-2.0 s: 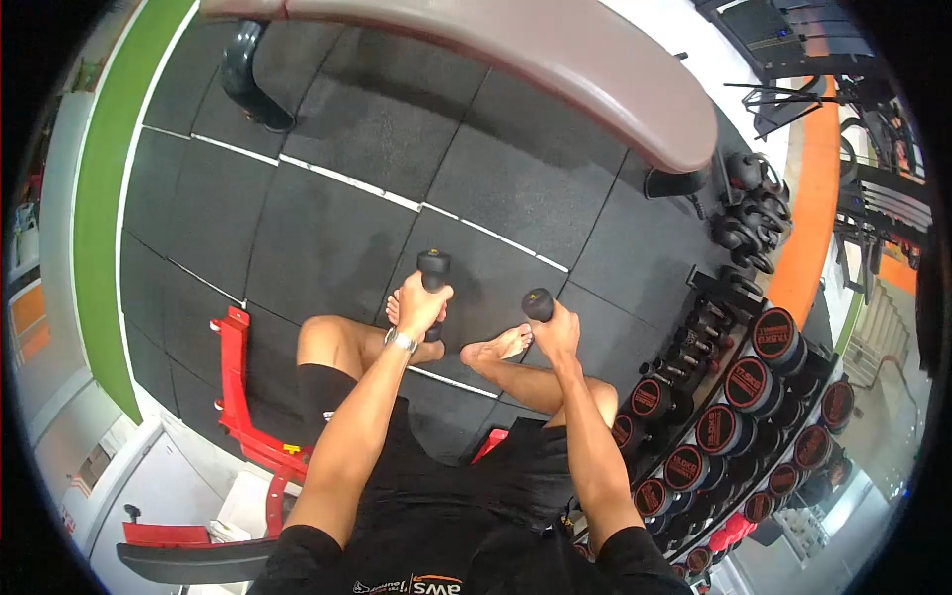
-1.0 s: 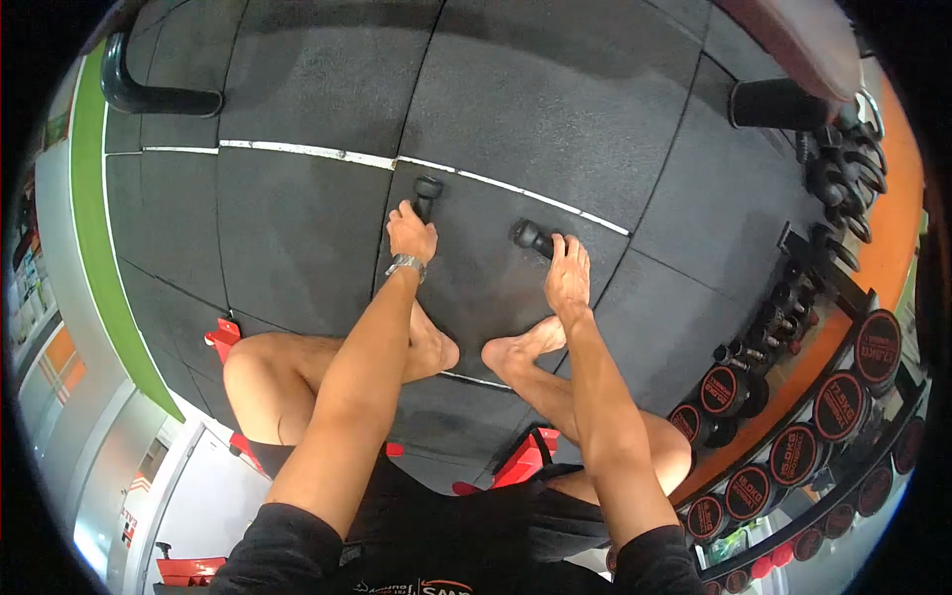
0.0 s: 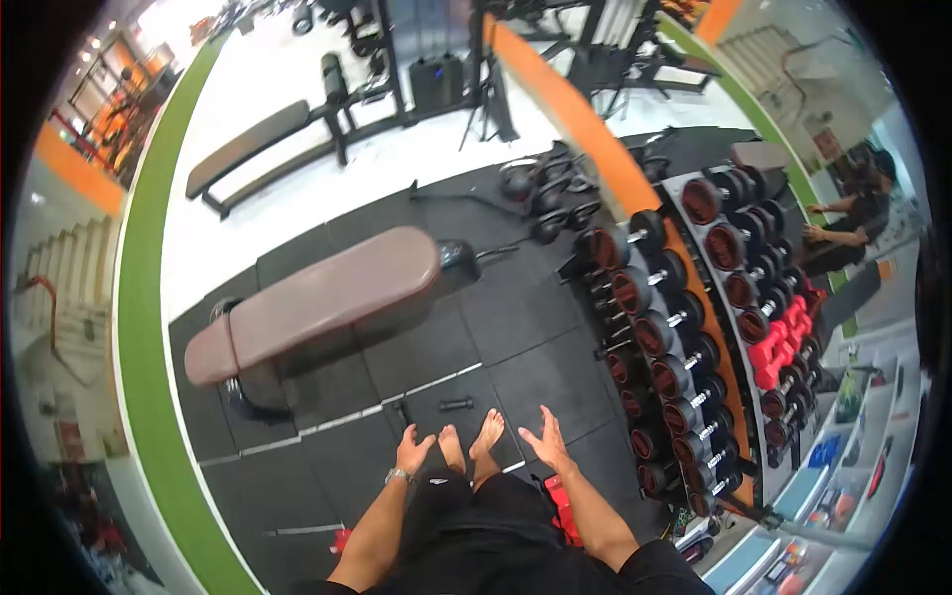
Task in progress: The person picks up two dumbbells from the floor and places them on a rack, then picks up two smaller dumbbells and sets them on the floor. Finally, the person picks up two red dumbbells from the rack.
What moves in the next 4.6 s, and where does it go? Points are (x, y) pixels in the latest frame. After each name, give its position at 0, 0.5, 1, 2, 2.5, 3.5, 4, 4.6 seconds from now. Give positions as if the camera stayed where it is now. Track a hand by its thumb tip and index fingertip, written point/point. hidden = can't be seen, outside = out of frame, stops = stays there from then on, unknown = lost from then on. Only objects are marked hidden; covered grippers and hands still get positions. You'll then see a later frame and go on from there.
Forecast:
silver wristwatch: (397, 475) (420, 464) (527, 483) (721, 485) (767, 440) (783, 473) (777, 461) (770, 447)
left hand: (433, 436)/(412, 425) (486, 441)/(478, 422) (598, 470)/(596, 453) (742, 512)/(743, 501) (786, 458)/(781, 455) (806, 474)/(801, 461) (791, 454)/(791, 436) (783, 446)/(782, 426)
right hand: (520, 432)/(545, 405) (583, 497)/(620, 478) (645, 543)/(671, 542) (725, 534)/(735, 542) (783, 506)/(789, 517) (803, 473)/(809, 471) (782, 448)/(789, 449) (780, 444)/(784, 449)

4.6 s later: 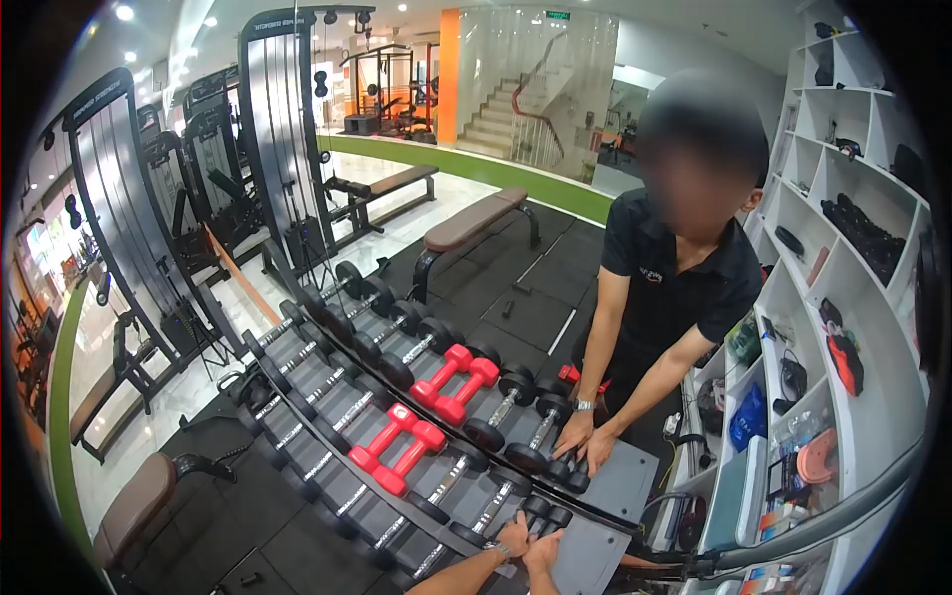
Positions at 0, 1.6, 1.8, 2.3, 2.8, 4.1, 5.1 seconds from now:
medium black dumbbell: (525, 522) hidden outside outside outside hidden hidden
medium black dumbbell: (549, 531) hidden outside outside outside (141, 544) (107, 530)
silver wristwatch: (503, 552) hidden outside outside hidden hidden hidden

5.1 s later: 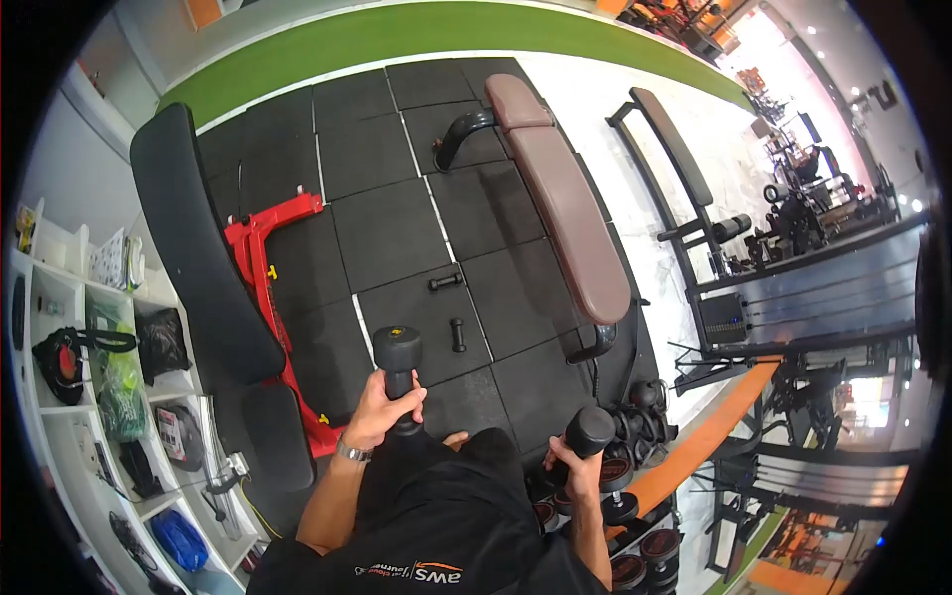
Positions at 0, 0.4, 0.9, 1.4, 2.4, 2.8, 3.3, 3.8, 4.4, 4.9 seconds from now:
medium black dumbbell: (399, 381) (437, 364) (489, 385) (470, 363) (465, 352) (446, 355) (423, 340) (420, 336) (432, 337) (432, 337)
medium black dumbbell: (574, 454) (604, 405) (621, 345) (622, 314) (572, 292) (528, 307) (511, 310) (502, 309) stops
silver wristwatch: (354, 451) (415, 447) (495, 469) (477, 441) (476, 389) (450, 378) (428, 359) (422, 354) (421, 356) (459, 370)
left hand: (425, 395)/(418, 384) (467, 370)/(454, 362) (518, 380)/(506, 379) (496, 361)/(485, 358) (477, 345)/(471, 346) (452, 349)/(444, 351) (431, 339)/(420, 338) (425, 336)/(414, 334) (427, 336)/(410, 331) (469, 336)/(449, 328)
right hand: (552, 443)/(563, 442) (588, 390)/(598, 395) (610, 343)/(620, 346) (605, 311)/(614, 311) (554, 286)/(559, 286) (514, 299)/(517, 298) (497, 304)/(504, 302) (488, 305)/(495, 300) (491, 301)/(498, 289) (522, 312)/(525, 291)

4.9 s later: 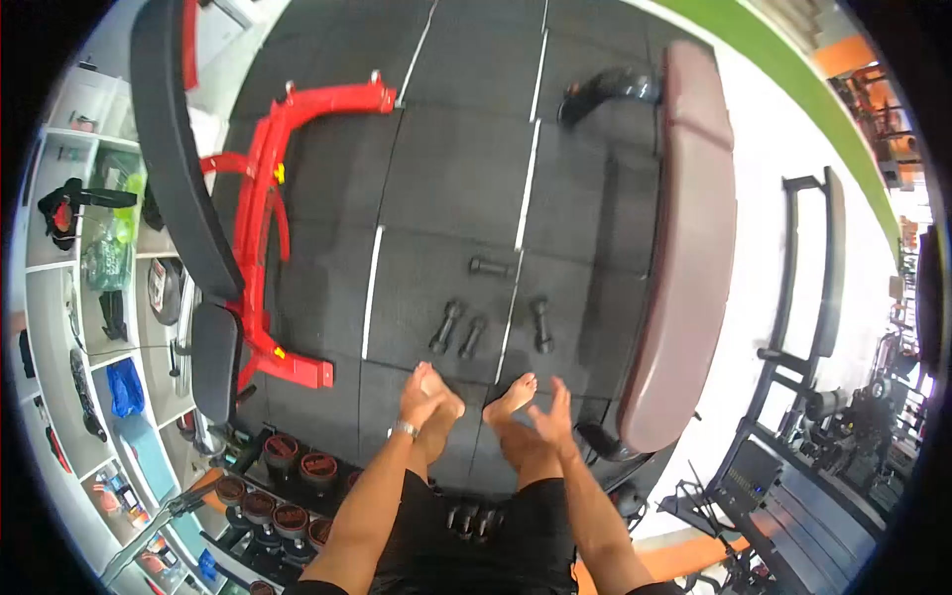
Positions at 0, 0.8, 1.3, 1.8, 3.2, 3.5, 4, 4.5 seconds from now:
silver wristwatch: (403, 428) (379, 562) outside outside outside outside outside outside
left hand: (444, 392)/(427, 365) (402, 525)/(362, 489) (317, 568)/(284, 538) outside/(257, 582) outside outside outside outside
right hand: (530, 405)/(555, 378) (543, 493)/(565, 442) (369, 562)/(320, 526) unknown

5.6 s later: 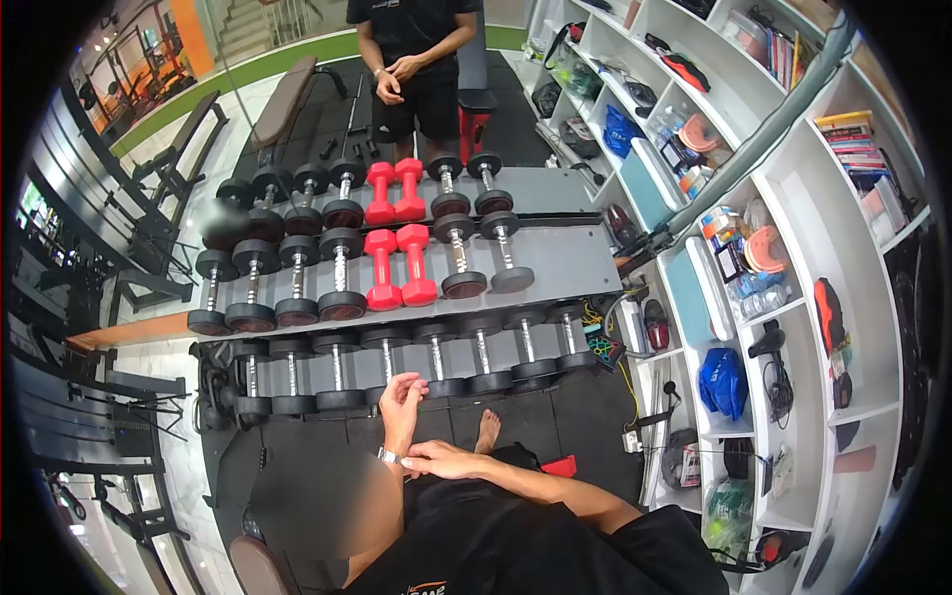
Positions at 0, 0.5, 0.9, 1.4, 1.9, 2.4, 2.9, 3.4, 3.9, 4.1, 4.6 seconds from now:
silver wristwatch: (391, 457) (415, 443) (441, 428) (435, 428) (370, 475) (333, 534) (319, 533) (323, 529) (322, 524) (321, 518) (325, 494)
left hand: (416, 382)/(416, 375) (448, 371)/(445, 366) (477, 359)/(476, 356) (466, 356)/(465, 351) (347, 394)/(349, 386) (295, 464)/(300, 457) (284, 469)/(290, 464) (298, 464)/(306, 462) (303, 460)/(309, 457) (302, 454)/(308, 452) (302, 436)/(313, 443)
right hand: (404, 461)/(408, 469) (429, 445)/(425, 455) (456, 435)/(450, 443) (453, 435)/(449, 442) (396, 464)/(394, 470) (342, 509)/(345, 513) (328, 509)/(325, 511) (333, 509)/(329, 509) (330, 504)/(328, 505) (331, 496)/(329, 497) (343, 470)/(338, 472)

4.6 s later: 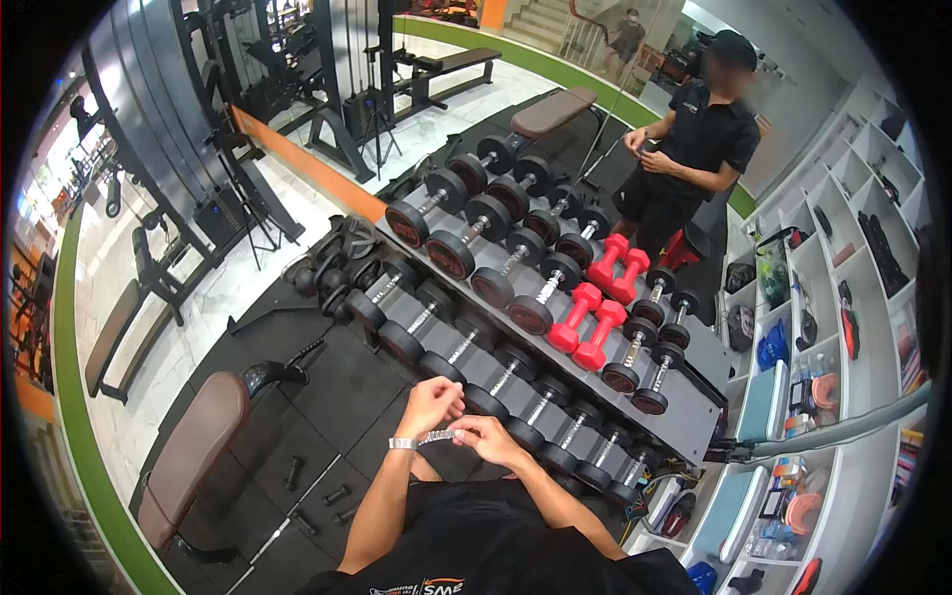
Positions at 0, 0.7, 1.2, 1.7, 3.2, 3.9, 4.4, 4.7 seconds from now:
silver wristwatch: (419, 439) (465, 421) (510, 401) (518, 400) (543, 419) (510, 428) (519, 424) (517, 411)
left hand: (457, 386)/(457, 397) (490, 390)/(482, 405) (495, 407)/(495, 407) (510, 405)/(512, 405) (452, 411)/(456, 407) (503, 435)/(500, 426) (503, 423)/(505, 419) (495, 410)/(499, 404)
right hand: (456, 435)/(448, 432) (507, 417)/(499, 414) (545, 403)/(538, 403) (530, 400)/(532, 384) (539, 420)/(544, 414) (511, 434)/(509, 424) (521, 435)/(522, 418) (532, 420)/(533, 409)

